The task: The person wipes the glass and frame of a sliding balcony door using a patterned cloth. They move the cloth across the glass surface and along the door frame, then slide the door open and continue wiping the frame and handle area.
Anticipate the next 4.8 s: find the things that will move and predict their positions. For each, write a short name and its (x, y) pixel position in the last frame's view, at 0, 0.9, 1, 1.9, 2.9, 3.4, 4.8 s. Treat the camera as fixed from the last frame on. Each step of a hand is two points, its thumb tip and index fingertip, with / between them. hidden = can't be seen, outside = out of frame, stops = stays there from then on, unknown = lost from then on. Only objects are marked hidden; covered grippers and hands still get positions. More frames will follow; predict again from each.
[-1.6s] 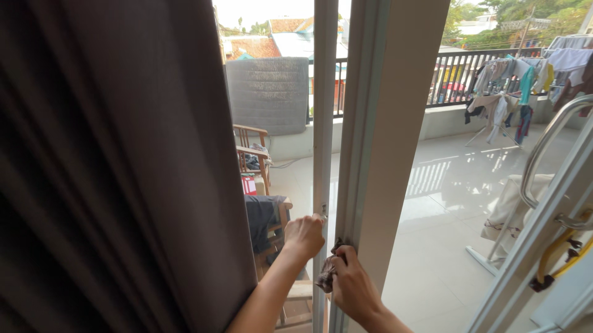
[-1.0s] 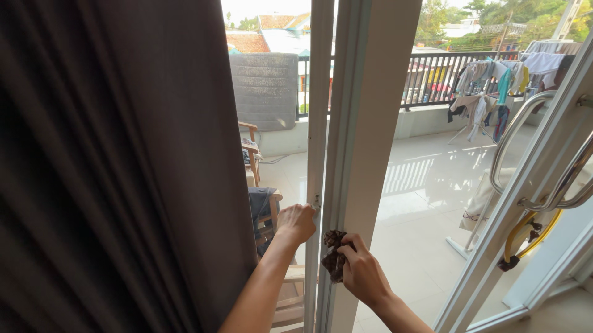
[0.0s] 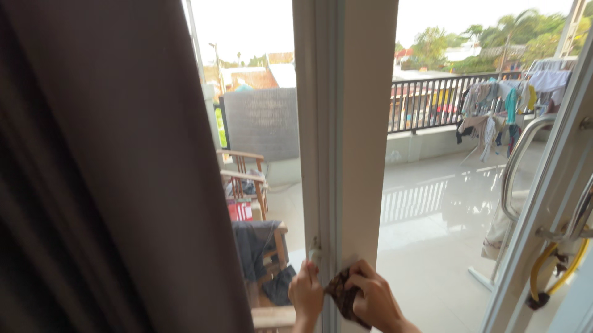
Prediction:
brown patterned cloth: (344, 295) (447, 263) (474, 256) (432, 252) (239, 299) (186, 287) hidden
white-framed hinged window: (264, 180) (30, 285) stops
sliding glass door with chrome handle: (459, 199) (459, 199) (459, 199) (388, 171) (174, 226) (132, 217) (78, 142)
left hand: (310, 263)/(315, 270) (340, 233)/(338, 226) (374, 227)/(374, 220) (428, 194)/(420, 189) (188, 234)/(192, 237) (123, 230)/(128, 236) (129, 156)/(103, 112)
right hand: (363, 292)/(350, 288) (462, 247)/(445, 242) (492, 242)/(476, 235) (411, 239)/(404, 228) (205, 283)/(207, 270) (164, 268)/(157, 259) (127, 166)/(107, 177)

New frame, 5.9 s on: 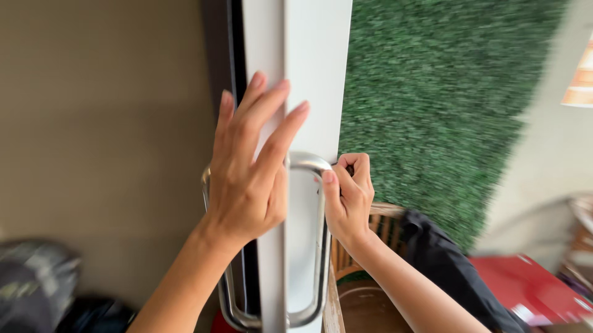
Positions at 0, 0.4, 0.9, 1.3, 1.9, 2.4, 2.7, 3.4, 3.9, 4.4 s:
brown patterned cloth: (348, 172) (275, 227) (240, 260) (273, 292) (286, 207) (231, 94) outside outside outside outside
sliding glass door with chrome handle: (283, 166) (211, 185) (178, 247) (71, 292) outside stops
left hand: (274, 151)/(299, 107) (251, 203)/(244, 182) (227, 224)/(199, 215) (136, 262)/(106, 259) (174, 191)/(170, 154) (146, 16)/outside outside outside outside outside
right hand: (327, 171)/(328, 180) (254, 236)/(267, 225) (222, 267)/(224, 242) (259, 278)/(253, 265) (292, 184)/(291, 181) (252, 70)/(241, 74) outside outside outside outside

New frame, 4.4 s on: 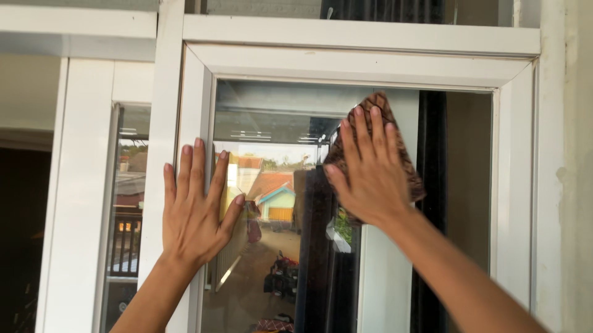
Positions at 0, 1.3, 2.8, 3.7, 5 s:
brown patterned cloth: (372, 157) (398, 131) (449, 157) (368, 153) (373, 166)
left hand: (240, 196)/(221, 151) (218, 180)/(194, 139) (221, 178)/(199, 137) (201, 180)/(179, 141) (203, 184)/(193, 143)
right hand: (331, 165)/(349, 120) (363, 122)/(392, 86) (419, 131)/(471, 116) (330, 148)/(356, 107) (342, 154)/(373, 117)

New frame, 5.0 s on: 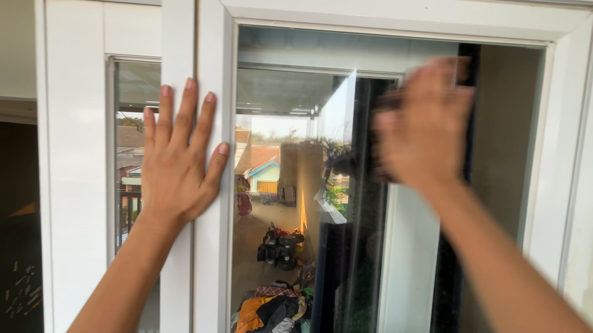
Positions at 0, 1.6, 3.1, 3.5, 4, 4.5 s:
brown patterned cloth: (419, 122) (491, 101) (444, 124) (262, 123) (456, 141) (397, 100)
left hand: (224, 143)/(209, 93) (216, 145)/(196, 97) (218, 152)/(197, 102) (215, 151)/(200, 105) (206, 148)/(191, 100) (215, 149)/(192, 98)
right hand: (384, 109)/(421, 64) (475, 80)/(526, 62) (432, 99)/(476, 72) (217, 113)/(236, 62) (432, 121)/(472, 77) (381, 69)/(435, 48)

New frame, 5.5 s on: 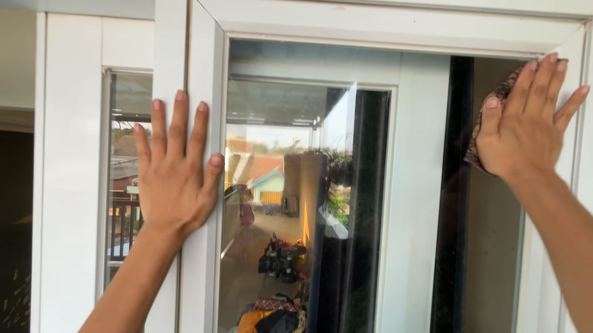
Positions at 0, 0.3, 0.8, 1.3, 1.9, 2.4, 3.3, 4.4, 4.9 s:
brown patterned cloth: (508, 116) (412, 81) (293, 118) (510, 142) (281, 108) (209, 128) (194, 45) (202, 93) (210, 223)
left hand: (219, 151)/(202, 103) (225, 151)/(204, 102) (222, 154)/(201, 103) (216, 152)/(197, 103) (198, 150)/(175, 98) (163, 152)/(166, 92) (228, 51)/outside (234, 97)/(204, 45) (239, 215)/(209, 175)
right hand: (491, 92)/(538, 59) (397, 51)/(451, 34) (259, 115)/(266, 67) (487, 128)/(530, 94) (243, 96)/(277, 52) (196, 137)/(209, 71) (312, 143)/(314, 96) (316, 146)/(318, 105) (320, 149)/(321, 108)

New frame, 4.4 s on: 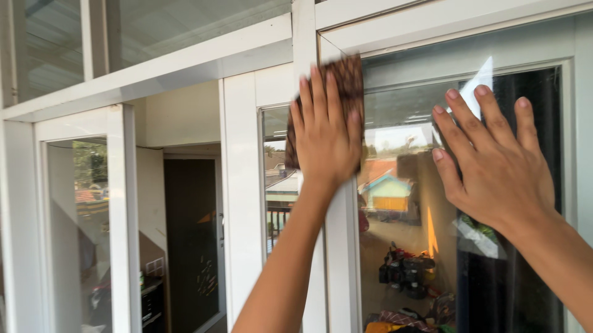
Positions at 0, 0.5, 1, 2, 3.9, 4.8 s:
brown patterned cloth: (326, 116) (337, 226) (320, 88) (331, 117) (384, 169) (542, 144)
left hand: (353, 114)/(327, 76) (361, 220)/(334, 184) (344, 84)/(320, 45) (368, 114)/(344, 75) (420, 158)/(388, 121) outside/(573, 84)
right hand: (441, 152)/(440, 109) (445, 154)/(444, 112) (434, 154)/(433, 116) (560, 161)/(563, 118) outside outside

